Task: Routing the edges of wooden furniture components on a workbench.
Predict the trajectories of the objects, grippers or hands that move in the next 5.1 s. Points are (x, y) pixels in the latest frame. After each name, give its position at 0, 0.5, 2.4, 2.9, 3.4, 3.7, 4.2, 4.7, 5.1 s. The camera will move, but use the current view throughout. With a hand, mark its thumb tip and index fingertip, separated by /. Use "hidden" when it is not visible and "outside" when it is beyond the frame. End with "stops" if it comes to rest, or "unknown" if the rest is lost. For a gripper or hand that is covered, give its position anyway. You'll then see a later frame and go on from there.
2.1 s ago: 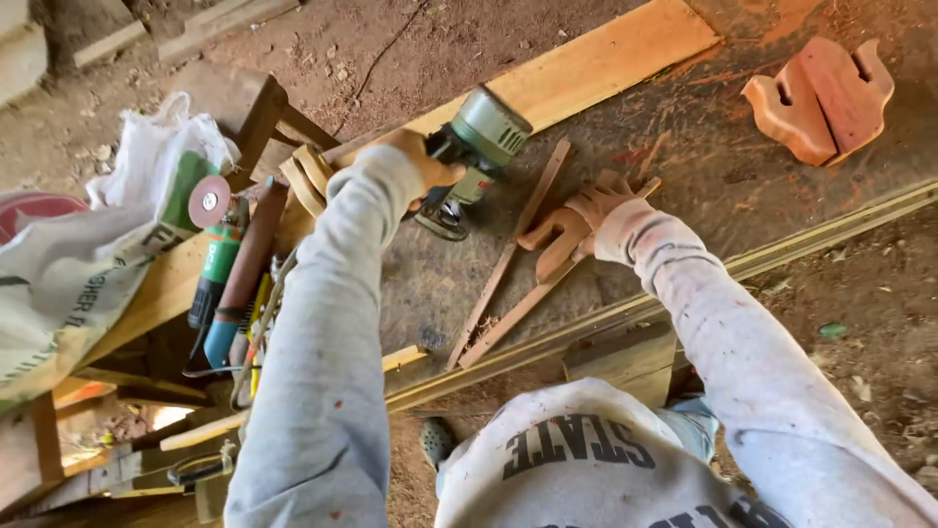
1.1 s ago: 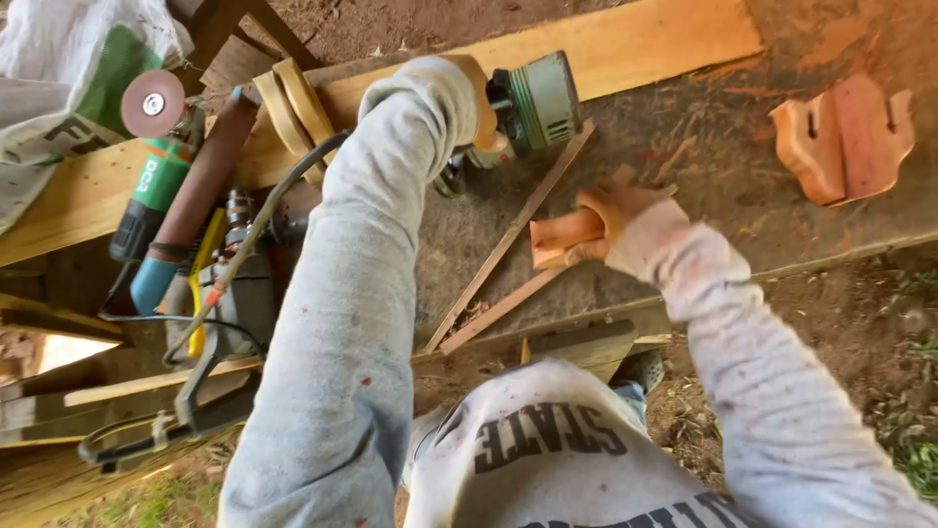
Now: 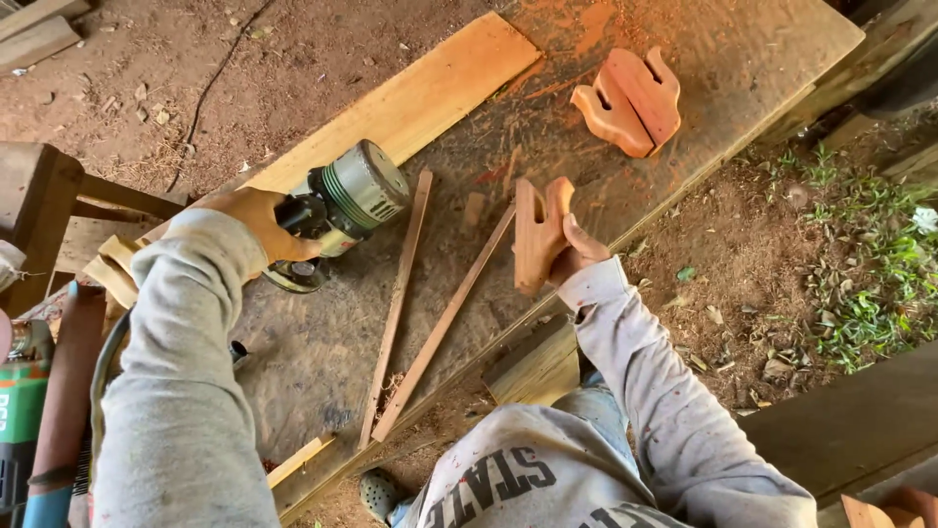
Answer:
green and silver electric router: (340, 205) (346, 201) hidden (307, 139) (374, 170) (354, 188) (362, 185) (375, 193) (381, 187)
curved slotted wooden piece: (539, 232) (567, 166) (616, 109) (616, 109) (616, 109) (616, 109) (616, 109) hidden hidden
curved slotted wooden piece: hidden outside outside (805, 423) (539, 299) (456, 235) (438, 273) (440, 253) (449, 255)
right hand: (571, 210)/(542, 205) (562, 202)/(572, 171) (845, 413)/(877, 404) (810, 455)/(869, 485) (591, 299)/(587, 276) (478, 235)/(455, 193) (446, 300)/(430, 229) (477, 227)/(483, 185) (474, 236)/(488, 189)

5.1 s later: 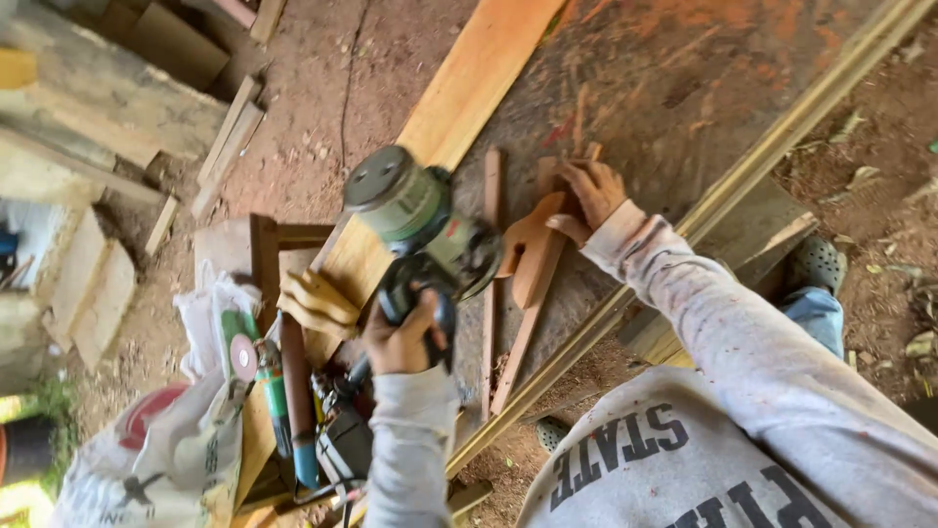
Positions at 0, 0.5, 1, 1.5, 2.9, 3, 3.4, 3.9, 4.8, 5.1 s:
green and silver electric router: (419, 227) (466, 206) (465, 211) (467, 217) (452, 238) (451, 238) (451, 235) (461, 225) (467, 205) (472, 196)
curved slotted wooden piece: (536, 245) (531, 257) (539, 260) (558, 250) stops
left hand: (429, 295)/(415, 291) (497, 291)/(486, 289) (494, 301)/(488, 294) (497, 309)/(488, 298) (492, 327)/(482, 315) (492, 328)/(481, 315) (492, 328)/(480, 314) (498, 318)/(487, 307) (497, 301)/(489, 289) (496, 296)/(489, 283)
right hand: (544, 228)/(556, 166) (538, 250)/(524, 195) (538, 240)/(529, 204) (531, 229)/(536, 211) (530, 245)/(526, 225) (532, 246)/(527, 225) (533, 246)/(531, 227) (532, 236)/(538, 221) (538, 217)/(544, 203) (542, 209)/(551, 197)

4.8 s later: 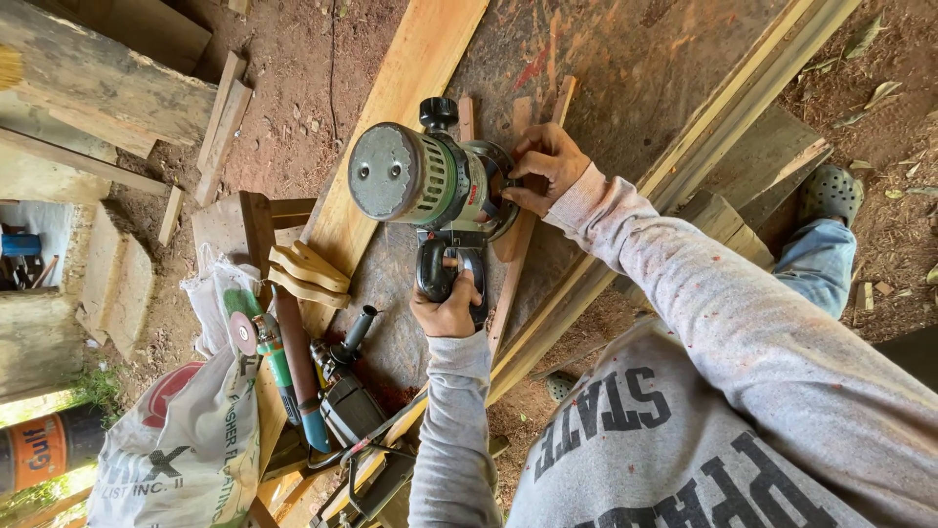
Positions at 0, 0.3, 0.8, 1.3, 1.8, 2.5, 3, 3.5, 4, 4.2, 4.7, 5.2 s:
green and silver electric router: (428, 182) (433, 172) (441, 158) (455, 141) (460, 127) (477, 108) (485, 101) (485, 100) (475, 102) (470, 109) (484, 104) (479, 107)
curved slotted wooden piece: (510, 224) (511, 225) (512, 223) (516, 225) (516, 223) (517, 216) stops
left hand: (468, 278)/(458, 266) (467, 272)/(458, 260) (470, 258)/(462, 248) (481, 247)/(473, 235) (485, 237)/(479, 225) (491, 220)/(486, 208) (494, 217)/(489, 205) (494, 215)/(488, 203) (493, 219)/(485, 204) stops
right hand: (503, 188)/(508, 172) (505, 180)/(513, 166) (513, 168)/(524, 158) (528, 160)/(542, 153) (538, 150)/(553, 142) (550, 133)/(566, 125) (554, 131)/(572, 125) (557, 131)/(574, 126) (551, 131)/(567, 122) (546, 135)/(563, 126) (555, 137)/(574, 131) (552, 137)/(570, 130)

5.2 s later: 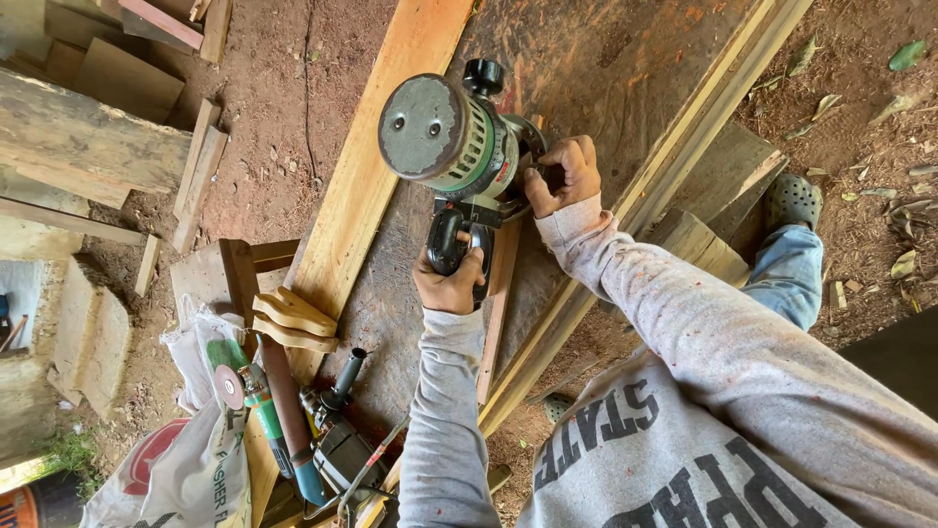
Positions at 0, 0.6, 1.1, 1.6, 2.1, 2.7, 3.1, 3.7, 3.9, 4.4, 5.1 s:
green and silver electric router: (454, 145) (437, 170) (430, 184) (415, 199) (408, 220) (402, 248) (400, 253) (399, 251) (388, 252) (344, 261) (346, 248)
curved slotted wooden piece: (501, 246) (501, 253) (502, 255) (498, 254) (495, 253) (496, 243) (497, 243) (497, 244) (493, 238) (483, 241) (461, 179)
left hand: (476, 255)/(468, 243) (473, 273)/(463, 261) (465, 283)/(455, 272) (459, 294)/(448, 284) (457, 312)/(446, 300) (456, 332)/(444, 323) (455, 336)/(442, 325) (453, 332)/(435, 323) (428, 331)/(411, 329) (358, 308)/(349, 315) (360, 283)/(348, 267)
right hand: (527, 170)/(544, 162) (516, 181)/(530, 177) (505, 192)/(519, 184) (496, 202)/(505, 191) (488, 223)/(497, 208) (479, 243)/(488, 229) (480, 247)/(485, 231) (479, 255)/(480, 222) (482, 260)/(478, 191) (490, 264)/(473, 193) (475, 177)/(454, 178)

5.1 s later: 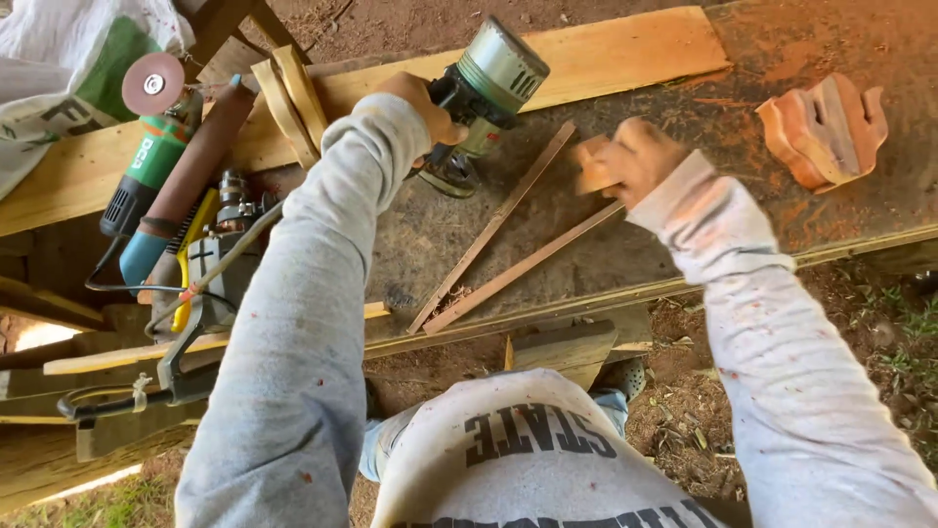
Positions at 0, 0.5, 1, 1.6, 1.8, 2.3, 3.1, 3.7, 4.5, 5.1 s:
green and silver electric router: (476, 103) (476, 110) (495, 111) (480, 137) (480, 141) (512, 154) (516, 156) (533, 148) (541, 139) (523, 150)
curved slotted wooden piece: (601, 164) (570, 202) (527, 245) (529, 236) (533, 235) (544, 240) (547, 246) stops
left hand: (456, 141)/(446, 116) (448, 159)/(439, 140) (475, 181)/(459, 147) (493, 211)/(476, 211) (495, 230)/(479, 225) (513, 254)/(495, 246) (489, 258)/(487, 247) (497, 247)/(498, 234) (502, 238)/(503, 222) (490, 251)/(489, 237)
right hand: (609, 174)/(601, 158) (577, 198)/(596, 156) (533, 237)/(554, 196) (528, 245)/(566, 190) (531, 242)/(569, 186) (542, 237)/(573, 174) (570, 212)/(571, 198) (586, 208)/(585, 198) (586, 203)/(587, 193) (580, 212)/(583, 202)

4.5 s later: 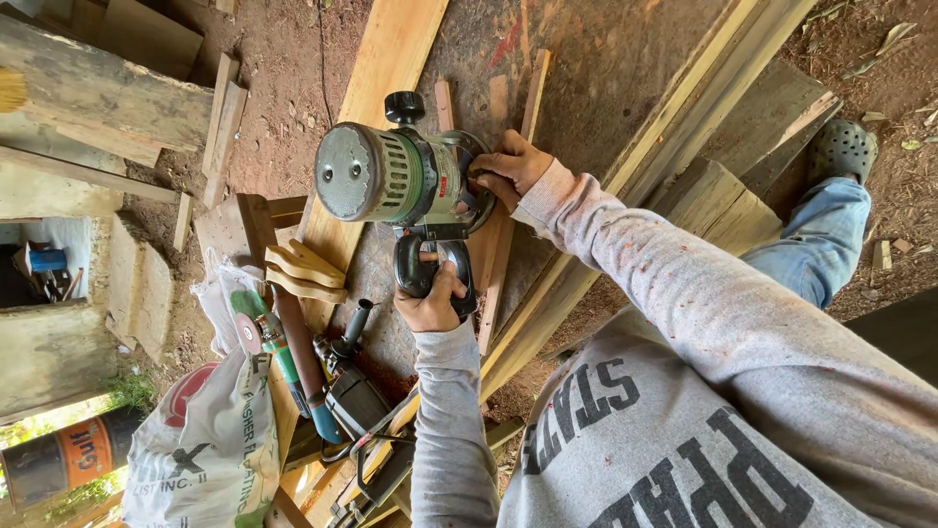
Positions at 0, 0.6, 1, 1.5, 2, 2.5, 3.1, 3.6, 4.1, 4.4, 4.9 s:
green and silver electric router: (396, 179) (397, 196) (401, 222) (402, 239) (405, 264) (407, 277) (409, 296) (413, 303) (417, 309) stops
curved slotted wooden piece: (487, 235) (486, 242) (486, 246) (477, 227) stops
left hand: (447, 267)/(434, 257) (451, 281)/(439, 275) (457, 301)/(443, 295) (464, 318)/(448, 313) (468, 342)/(452, 335) (470, 351)/(457, 344) (478, 370)/(460, 358) (481, 376)/(462, 363) (484, 382)/(464, 367) stops
right hand: (479, 175)/(472, 165) (476, 191)/(471, 181) (473, 219)/(466, 200) (472, 236)/(464, 215) (476, 264)/(466, 239) (476, 271)/(456, 231) (500, 278)/(479, 256) (498, 275)/(485, 257) (492, 266)/(486, 256) stops

